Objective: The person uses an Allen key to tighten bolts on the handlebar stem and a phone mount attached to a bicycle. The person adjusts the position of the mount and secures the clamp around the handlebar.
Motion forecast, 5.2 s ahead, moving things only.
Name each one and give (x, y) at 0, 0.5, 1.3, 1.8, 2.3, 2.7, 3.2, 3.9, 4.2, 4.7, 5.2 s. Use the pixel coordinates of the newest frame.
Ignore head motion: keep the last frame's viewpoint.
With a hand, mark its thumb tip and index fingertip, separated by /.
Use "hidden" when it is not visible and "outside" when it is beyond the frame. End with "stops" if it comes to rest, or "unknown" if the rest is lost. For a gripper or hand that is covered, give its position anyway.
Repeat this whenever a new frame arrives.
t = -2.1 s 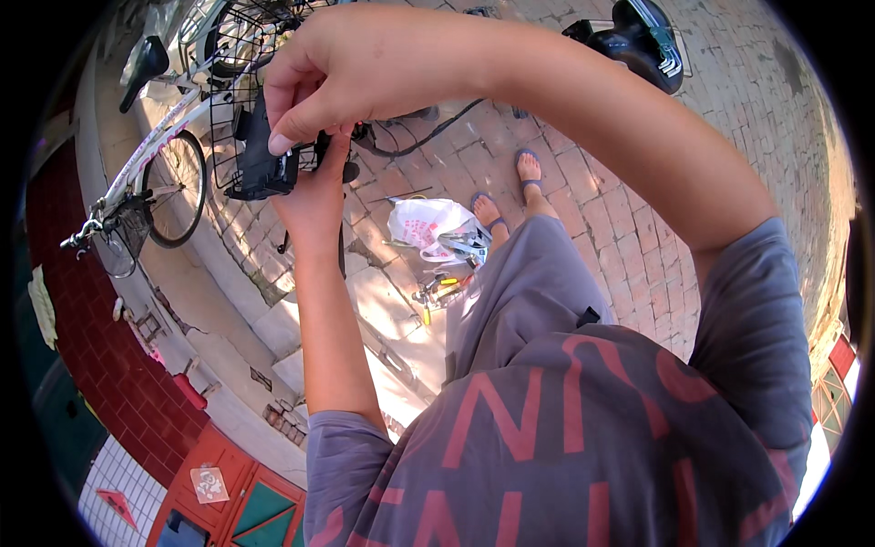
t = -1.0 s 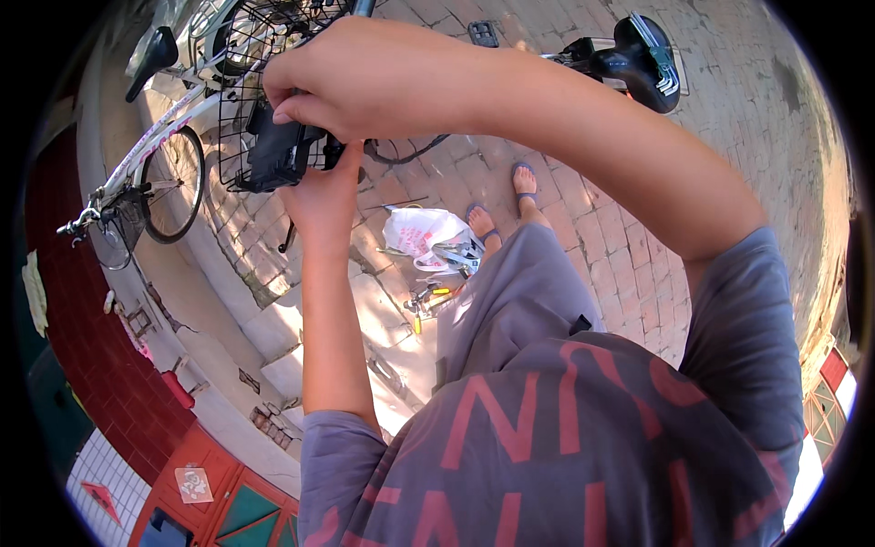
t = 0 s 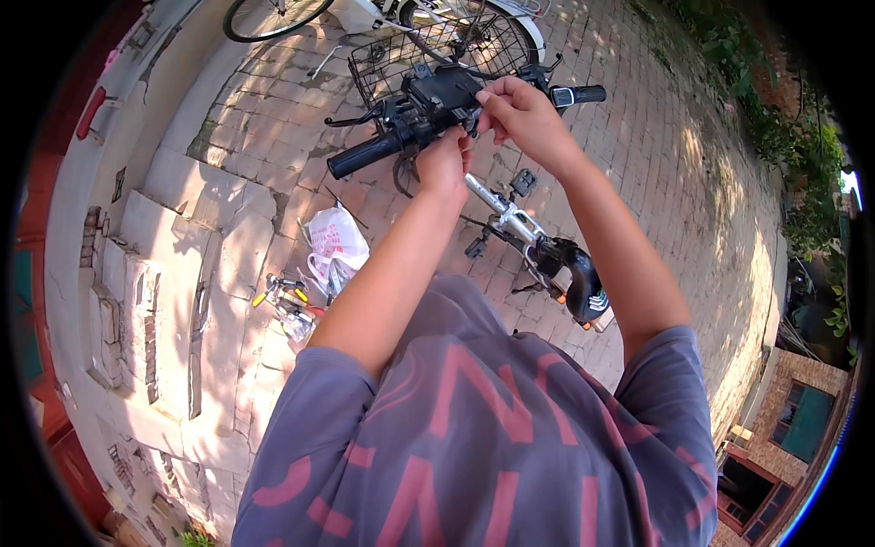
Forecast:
right hand: (478, 93)/(479, 102) (478, 92)/(470, 97) (474, 97)/(460, 98) (486, 111)/(464, 103) (465, 94)/(464, 86) (467, 93)/(489, 91) (476, 93)/(460, 94) (480, 94)/(476, 83) (471, 89)/(467, 90) (485, 97)/(475, 92) (492, 94)/(481, 93)

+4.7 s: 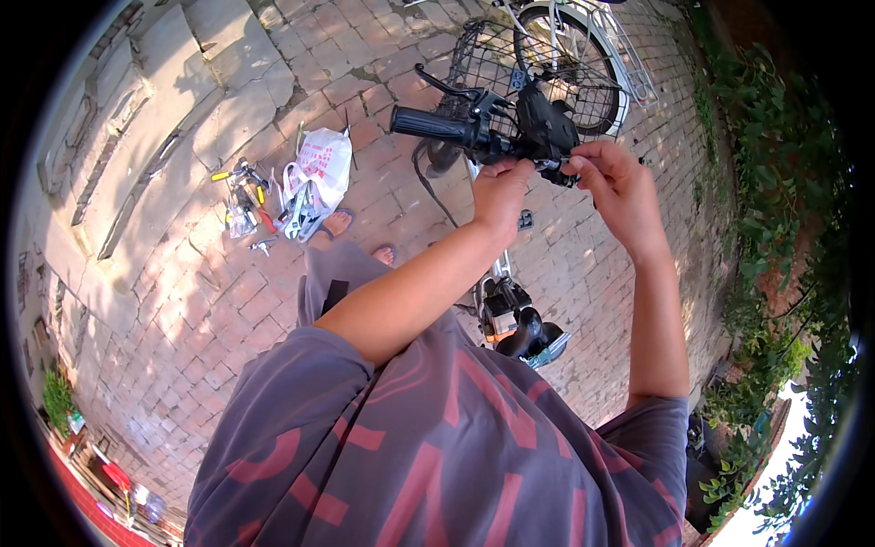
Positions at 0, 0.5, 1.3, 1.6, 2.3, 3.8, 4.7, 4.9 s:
silver L-shaped Allen key: (554, 163) (574, 165) (568, 165) (583, 158) (575, 171) (572, 159) (557, 169) (564, 185)
right hand: (578, 161)/(572, 149) (586, 163)/(576, 153) (582, 147)/(574, 139) (587, 152)/(582, 137) (582, 173)/(570, 153) (606, 156)/(592, 138) (585, 165)/(573, 145) (584, 174)/(574, 154)

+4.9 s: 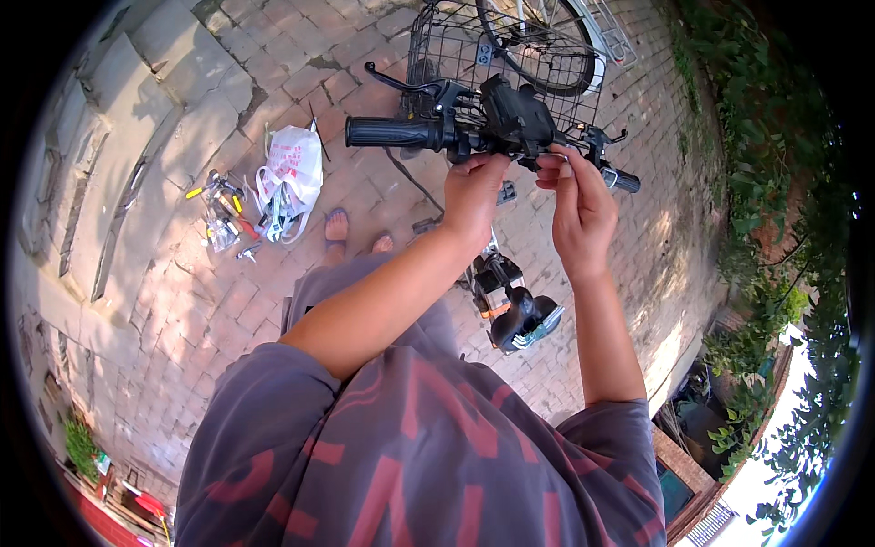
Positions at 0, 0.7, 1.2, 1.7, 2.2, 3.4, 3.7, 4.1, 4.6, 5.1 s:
silver L-shaped Allen key: (544, 156) (523, 139) (414, 186) (334, 231) (334, 231) (383, 236) (397, 238) (400, 241) (410, 285) (458, 301)
black phone mount: (517, 112) (509, 108) (513, 103) (509, 102) (362, 97) stops
left hand: (502, 161)/(504, 167) (495, 156)/(497, 159) (497, 151)/(495, 155) (514, 151)/(495, 154) (336, 274)/(336, 274) (389, 338)/(391, 340) (429, 341)/(433, 340) (325, 283)/(324, 280) (331, 322)/(332, 320) (389, 287)/(390, 280)
right hand: (563, 169)/(551, 147) (557, 163)/(535, 132) (545, 188)/(540, 179) (486, 273)/(483, 261) (382, 272)/(384, 273) (351, 237)/(352, 239) (404, 234)/(405, 237) (412, 241)/(412, 243) (426, 283)/(425, 285) (469, 301)/(469, 298)

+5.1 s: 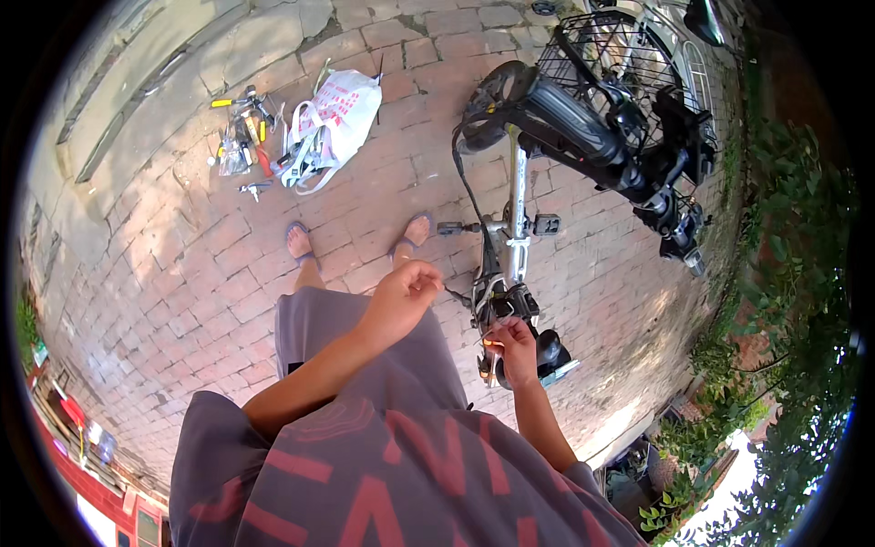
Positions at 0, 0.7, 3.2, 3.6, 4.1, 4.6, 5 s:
silver L-shaped Allen key: (498, 325) (710, 151) (702, 213) (707, 198) (710, 204) (703, 211) (712, 213)
black phone mount: (682, 129) (647, 118) (650, 131) (648, 129) (652, 129) (647, 130) (644, 127)
left hand: (433, 286)/(435, 278) (632, 161)/(605, 190) (634, 183)/(625, 195) stops
right hand: (499, 326)/(500, 323) (717, 145)/(703, 137) (686, 201)/(692, 205) (690, 202)/(701, 204) (715, 200)/(724, 186) (717, 194)/(717, 178) (718, 211)/(722, 187)

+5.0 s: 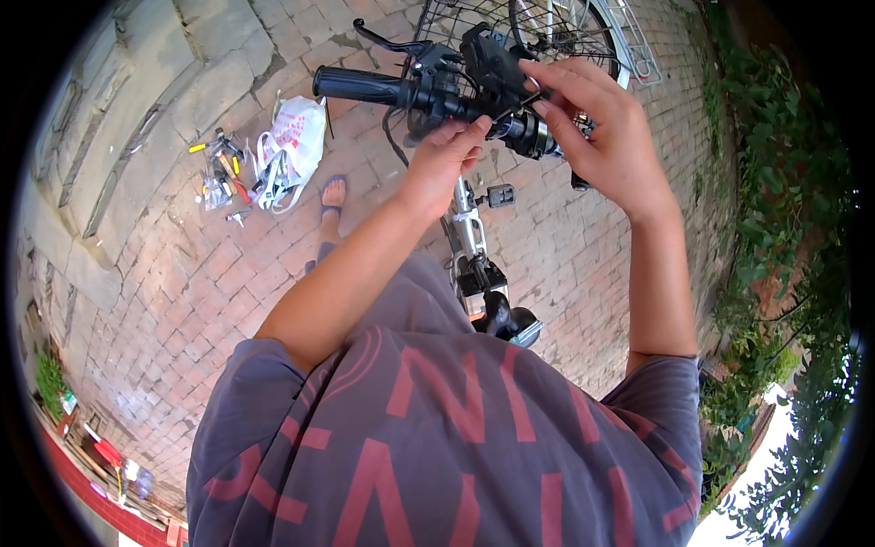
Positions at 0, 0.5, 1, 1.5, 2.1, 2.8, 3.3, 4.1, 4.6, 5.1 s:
right hand: (540, 100)/(529, 72) (538, 90)/(544, 72) (530, 94)/(534, 95) (533, 108)/(533, 103) (526, 83)/(536, 91) (534, 93)/(529, 88) (546, 109)/(523, 97) (533, 86)/(530, 95) (541, 98)/(543, 89) (543, 112)/(530, 104)

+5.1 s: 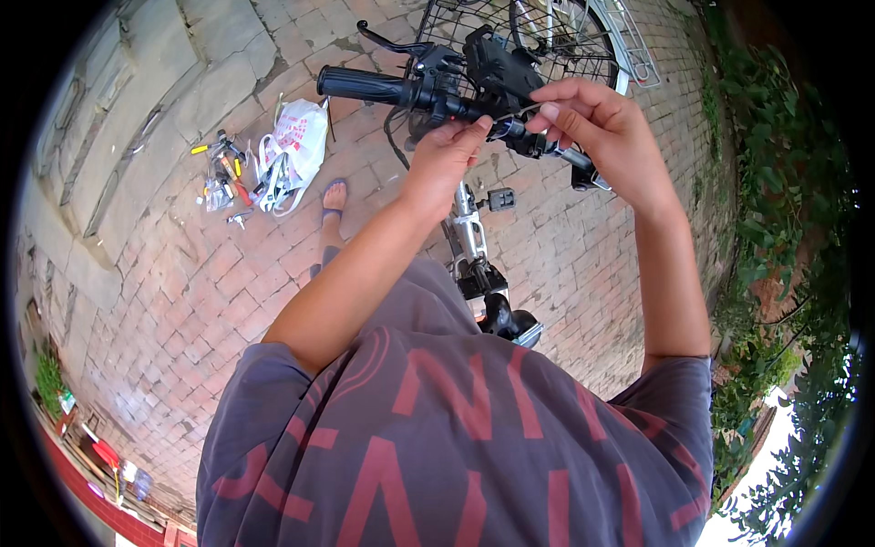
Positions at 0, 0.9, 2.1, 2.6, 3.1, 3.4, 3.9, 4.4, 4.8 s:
left hand: (486, 118)/(489, 132) (504, 139)/(491, 130) (498, 133)/(490, 123) (500, 125)/(493, 123) (499, 125)/(492, 123) (497, 128)/(488, 123) (498, 124)/(495, 123) (500, 125)/(491, 120) (486, 143)/(489, 123)
right hand: (542, 110)/(530, 103) (537, 103)/(526, 90) (528, 107)/(527, 100) (545, 106)/(545, 92) (551, 132)/(539, 100) (536, 111)/(552, 111) (550, 109)/(540, 87) (551, 107)/(540, 84) (555, 111)/(535, 90)

